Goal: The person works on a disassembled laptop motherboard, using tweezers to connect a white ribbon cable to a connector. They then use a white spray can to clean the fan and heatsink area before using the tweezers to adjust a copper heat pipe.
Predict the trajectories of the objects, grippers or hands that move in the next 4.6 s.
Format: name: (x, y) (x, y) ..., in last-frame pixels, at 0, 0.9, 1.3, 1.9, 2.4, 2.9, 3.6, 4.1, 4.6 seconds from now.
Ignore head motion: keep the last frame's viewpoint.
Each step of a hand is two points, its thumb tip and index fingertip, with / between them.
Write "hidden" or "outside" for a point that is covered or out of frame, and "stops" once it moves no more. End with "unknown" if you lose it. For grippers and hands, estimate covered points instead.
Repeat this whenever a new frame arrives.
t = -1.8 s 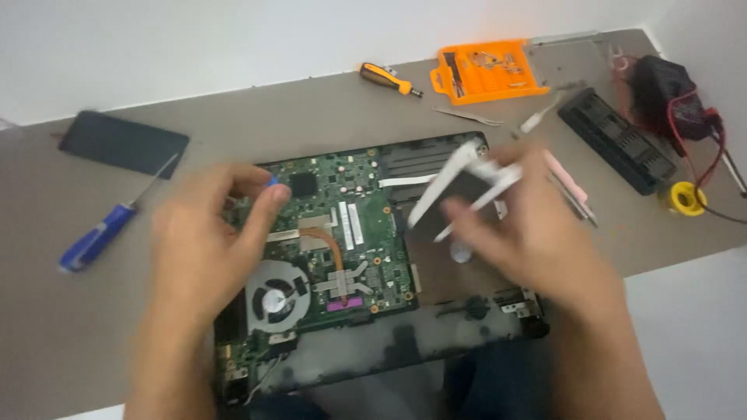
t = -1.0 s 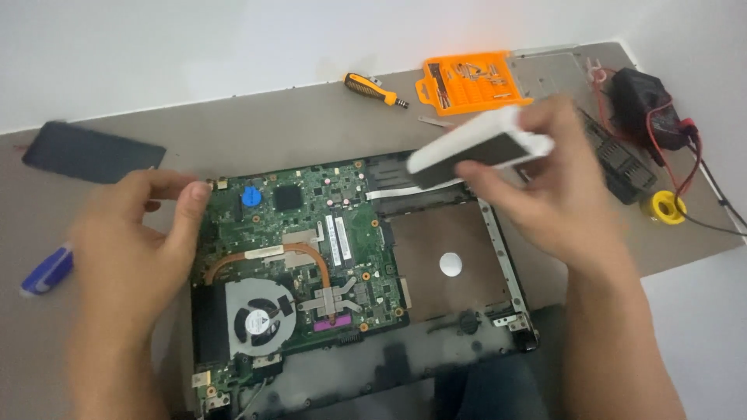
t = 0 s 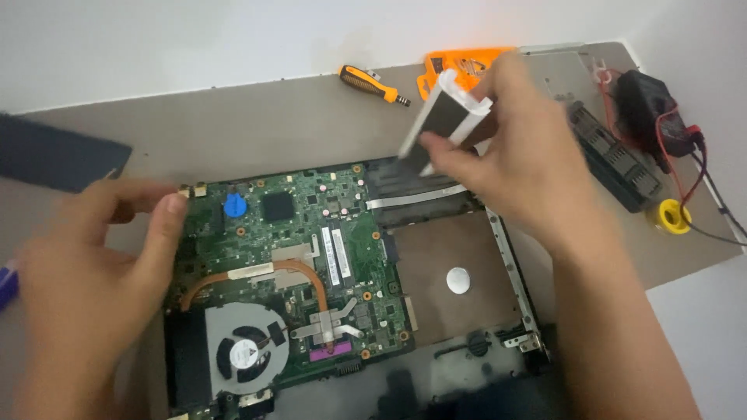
white and black cleaning brush: (441, 125) (538, 127) (514, 177) (450, 182) (437, 154) (394, 154) (313, 175) (545, 180) (526, 175)
left hand: (172, 203)/(165, 197) (170, 204)/(168, 199) (176, 208)/(171, 198) (165, 196)/(168, 195) (166, 199)/(171, 202) (158, 204)/(162, 202) (123, 214)/(122, 214) (9, 232)/(23, 230) (27, 234)/(49, 252)
right hand: (428, 146)/(482, 114) (520, 149)/(530, 106) (499, 200)/(505, 176) (435, 209)/(445, 158) (424, 176)/(440, 141) (386, 185)/(388, 128) (315, 180)/(309, 159) (539, 149)/(548, 173) (539, 133)/(554, 166)

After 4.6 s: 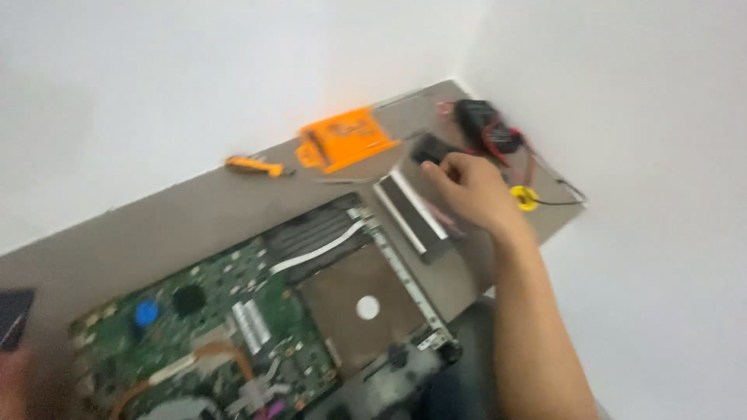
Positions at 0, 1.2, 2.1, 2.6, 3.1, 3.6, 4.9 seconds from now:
metal tweezers: (341, 181) hidden (275, 271) (282, 273) (287, 271) (276, 268) (278, 257)
left hand: (5, 354)/(28, 366) (290, 257)/(279, 260) (285, 267)/(278, 270) (291, 268)/(285, 270) (292, 268)/(282, 271) (284, 263)/(277, 265) (277, 261)/(274, 257)
right hand: (426, 168)/(445, 190) (330, 238)/(328, 244) (322, 251)/(317, 243) stops

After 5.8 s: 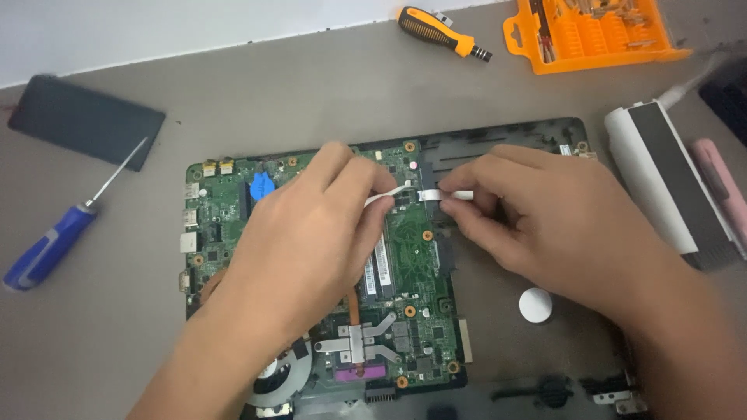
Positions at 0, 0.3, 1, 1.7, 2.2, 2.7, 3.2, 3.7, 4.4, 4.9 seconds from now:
metal tweezers: (381, 196) (383, 195) (387, 192) (387, 194) (388, 199) (388, 206) (395, 203) (393, 213) (397, 209) (389, 204)
left hand: (386, 202)/(379, 197) (384, 199)/(377, 195) (380, 195)/(371, 200) (380, 195)/(368, 202) (379, 204)/(367, 206) (382, 210)/(371, 210) (381, 205)/(368, 210) (388, 213)/(367, 217) (386, 205)/(366, 215) (377, 212)/(362, 213)

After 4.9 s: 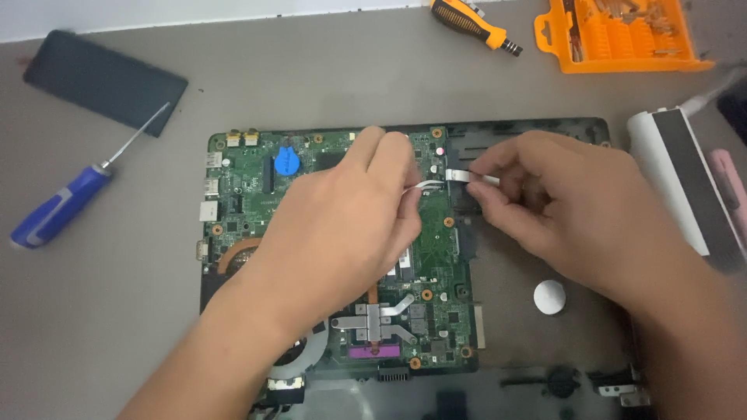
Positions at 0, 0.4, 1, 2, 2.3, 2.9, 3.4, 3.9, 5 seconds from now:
metal tweezers: (423, 184) (430, 182) (443, 193) hidden hidden hidden hidden (469, 61) hidden
white ribbon cable: (481, 178) (482, 175) (476, 177) (480, 175) (486, 174) (519, 186) (519, 186) (519, 186) (524, 195)
left hand: (409, 192)/(395, 191) (422, 190)/(400, 198) (450, 215)/(425, 225) (448, 207)/(430, 225) (452, 210)/(436, 221) (475, 217)/(456, 237) (550, 25)/(513, 55) (460, 53)/(430, 70) (220, 138)/(224, 150)
right hand: (481, 197)/(481, 179) (482, 194)/(485, 175) (502, 194)/(500, 184) (516, 196)/(516, 188) (527, 195)/(525, 183) (633, 144)/(620, 128) outside outside (543, 203)/(534, 190)

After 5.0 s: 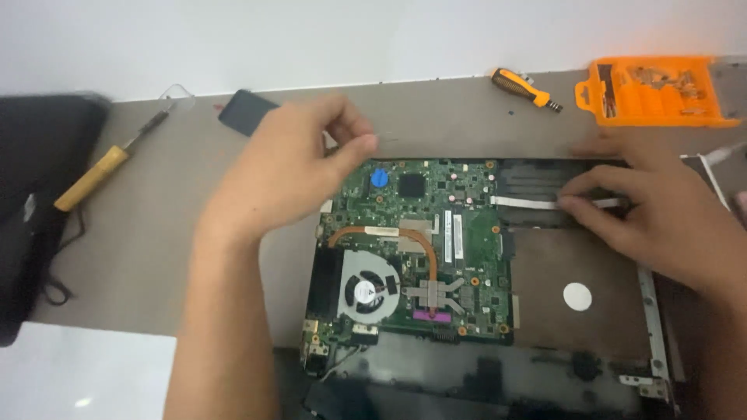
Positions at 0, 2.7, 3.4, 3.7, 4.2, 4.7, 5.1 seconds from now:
white and black cleaning brush: (700, 173) (564, 141) (430, 143) (385, 155) (331, 162) (348, 142) (389, 161)
white ribbon cable: (558, 205) (514, 204) stops
left hand: (369, 142)/(364, 151) (293, 141)/(280, 153) (292, 140)/(285, 153) (292, 143)/(284, 161) (272, 136)/(267, 158) (248, 127)/(254, 121) (257, 129)/(267, 125)
right hand: (570, 210)/(564, 201) (535, 112)/(592, 84) (402, 174)/(417, 144) (367, 186)/(377, 157) (317, 190)/(339, 157) (328, 174)/(355, 153) (366, 181)/(379, 158)

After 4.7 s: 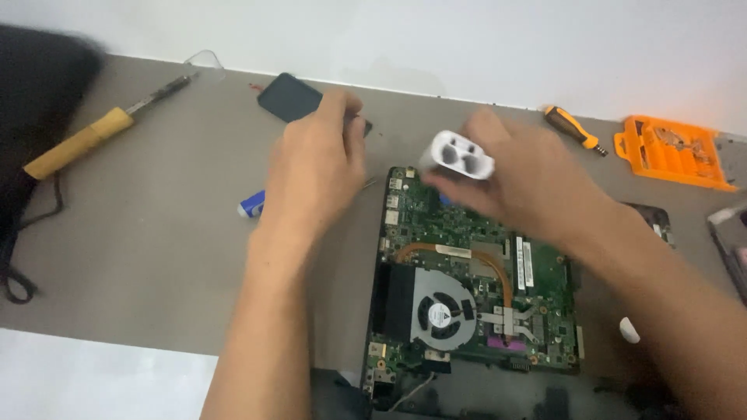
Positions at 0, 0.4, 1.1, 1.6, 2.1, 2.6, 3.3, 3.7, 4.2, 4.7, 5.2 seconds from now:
white and black cleaning brush: (458, 159) (513, 186) (611, 258) (641, 382) (614, 318) outside (605, 419) (668, 409) (725, 391) (495, 416) outside
metal tweezers: (366, 184) (375, 186) (389, 184) (398, 182) hidden hidden (373, 160) (393, 186) (390, 191) (392, 192) hidden
left hand: (352, 125)/(353, 119) (364, 129)/(365, 126) (379, 142)/(376, 135) (397, 144)/(388, 140) (392, 143)/(395, 110) (392, 144)/(398, 102) (396, 141)/(398, 107) (395, 142)/(397, 112) (393, 144)/(395, 113) (393, 144)/(395, 122) (384, 147)/(383, 122)
right hand: (432, 190)/(462, 171) (489, 204)/(505, 182) (580, 289)/(604, 261) (611, 397)/(614, 337) (568, 345)/(585, 292) outside/(583, 365) outside/(594, 372) (620, 399)/(654, 356) (664, 367)/(738, 393) (493, 399)/(534, 338) outside/(460, 380)

